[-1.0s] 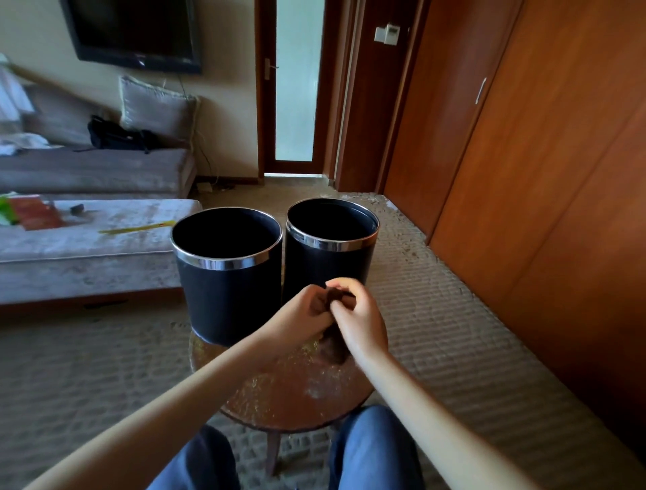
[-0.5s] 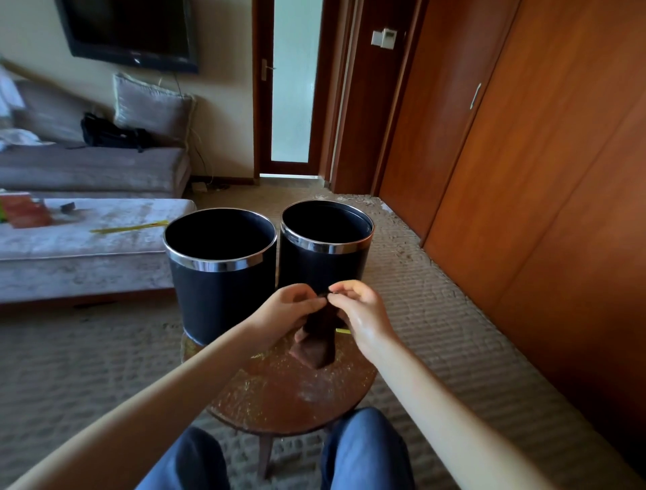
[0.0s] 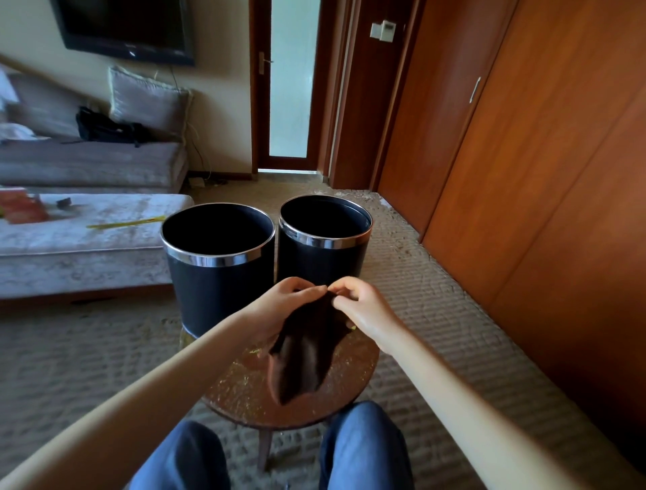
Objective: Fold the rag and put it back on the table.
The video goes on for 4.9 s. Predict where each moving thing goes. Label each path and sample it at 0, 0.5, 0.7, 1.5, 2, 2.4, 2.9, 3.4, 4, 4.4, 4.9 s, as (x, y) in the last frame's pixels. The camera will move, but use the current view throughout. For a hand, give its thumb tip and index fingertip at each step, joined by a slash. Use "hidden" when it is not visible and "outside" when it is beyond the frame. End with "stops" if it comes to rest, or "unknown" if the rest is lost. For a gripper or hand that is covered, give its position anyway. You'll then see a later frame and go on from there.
dark brown rag: (305, 346) (310, 346) (312, 318) (326, 312) (316, 314) (319, 324) (309, 314) (335, 321) (301, 348) (300, 356) (290, 363)
left hand: (324, 290)/(323, 298) (320, 286)/(325, 285) (305, 278)/(311, 276) (295, 279)/(295, 280) (315, 266)/(316, 264) (313, 269)/(319, 268) (300, 275)/(310, 271) (306, 275)/(314, 280) (296, 303)/(310, 313) (285, 329)/(300, 327) (258, 358)/(272, 365)
right hand: (332, 300)/(324, 295) (324, 325)/(335, 311) (348, 322)/(351, 326) (386, 292)/(383, 271) (342, 279)/(329, 258) (325, 269)/(325, 267) (332, 295)/(337, 294) (330, 271)/(335, 266) (332, 317)/(323, 335) (313, 347)/(310, 332) (328, 347)/(314, 353)

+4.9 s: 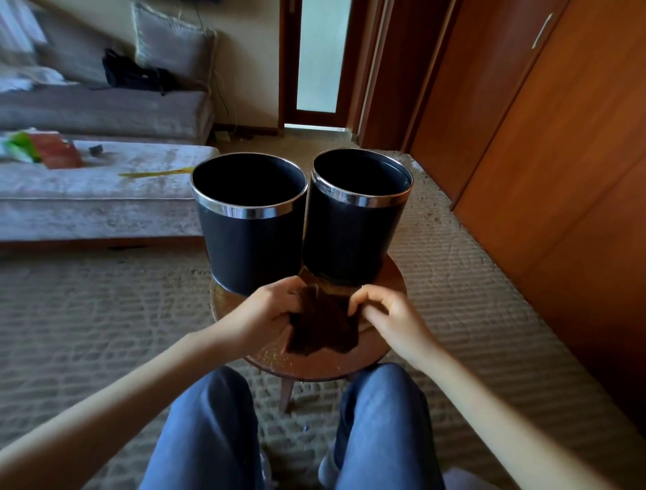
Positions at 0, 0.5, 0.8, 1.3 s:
dark brown rag: (323, 320) (319, 317) (310, 329) (307, 345)
left hand: (290, 312)/(305, 321) (303, 307)/(314, 301) (283, 308)/(292, 294) (285, 327)/(292, 321)
right hand: (362, 308)/(349, 313) (365, 300)/(348, 306) (347, 312)/(338, 312) (329, 348)/(325, 330)

